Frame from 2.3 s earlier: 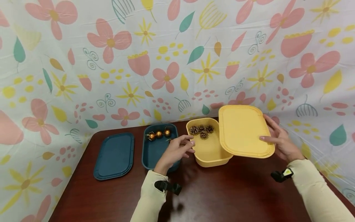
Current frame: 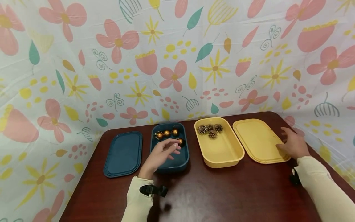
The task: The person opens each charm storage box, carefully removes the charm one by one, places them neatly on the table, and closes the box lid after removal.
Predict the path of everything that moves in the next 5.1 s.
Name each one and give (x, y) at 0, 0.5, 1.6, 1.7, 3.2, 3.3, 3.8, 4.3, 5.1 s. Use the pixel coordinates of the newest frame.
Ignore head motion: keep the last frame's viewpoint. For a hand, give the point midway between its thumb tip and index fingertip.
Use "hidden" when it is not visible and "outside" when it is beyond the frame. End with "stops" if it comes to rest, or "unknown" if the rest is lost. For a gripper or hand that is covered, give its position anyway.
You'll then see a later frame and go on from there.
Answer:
left hand: (185, 143) (167, 144) (161, 154) stops
right hand: (284, 136) (286, 135) (242, 116) (234, 115) (179, 121) (178, 121) (175, 121) (171, 123) (167, 130)

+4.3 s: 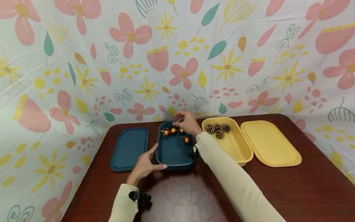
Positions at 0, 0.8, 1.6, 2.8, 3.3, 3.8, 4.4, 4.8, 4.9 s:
orange-gold ball ornament: (166, 133) (166, 133) (165, 132) (165, 135) (167, 134) (168, 134) (170, 137) (173, 143) (174, 143)
right hand: (179, 121) (175, 128) (172, 131) (170, 135) (171, 135) (172, 136) (174, 138) (178, 143) (178, 144)

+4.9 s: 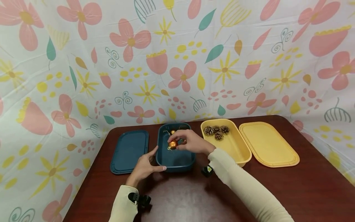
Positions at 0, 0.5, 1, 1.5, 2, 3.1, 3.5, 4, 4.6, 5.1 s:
orange-gold ball ornament: (173, 144) (175, 150) (174, 158) (175, 170) (171, 179) (167, 181) (167, 182) (167, 184) (168, 183) (170, 182)
right hand: (178, 146) (178, 153) (178, 159) (179, 172) (175, 180) (172, 182) (172, 182) (170, 184) (172, 183) (173, 182)

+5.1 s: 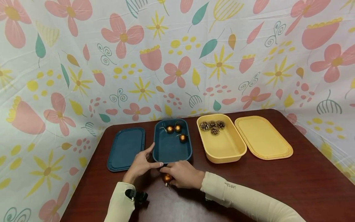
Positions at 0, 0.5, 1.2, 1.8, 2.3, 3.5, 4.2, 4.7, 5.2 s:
right hand: (170, 177) (169, 179) (169, 178) (170, 177) (170, 178) (173, 154) (178, 142) (178, 139) (183, 138)

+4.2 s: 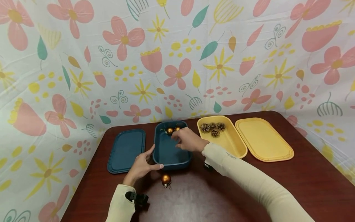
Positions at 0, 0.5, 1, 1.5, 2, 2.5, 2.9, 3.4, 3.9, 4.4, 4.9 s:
right hand: (178, 144) (179, 140) (183, 140) (184, 140) (185, 138) (187, 139) (186, 140) (186, 139) (186, 140) (182, 140) (180, 139)

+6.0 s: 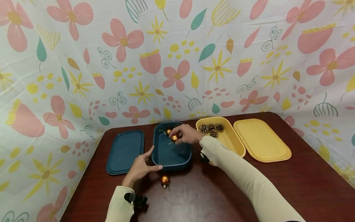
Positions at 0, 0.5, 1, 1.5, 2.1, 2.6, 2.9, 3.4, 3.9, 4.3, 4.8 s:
orange-gold ball ornament: (174, 138) (173, 138) (173, 140) (173, 141) (174, 142) (175, 143) (176, 144) (176, 148) (175, 156) (175, 164) (175, 175)
right hand: (178, 141) (177, 140) (178, 141) (178, 142) (179, 143) (180, 144) (181, 145) (181, 149) (180, 157) (180, 166) (181, 176)

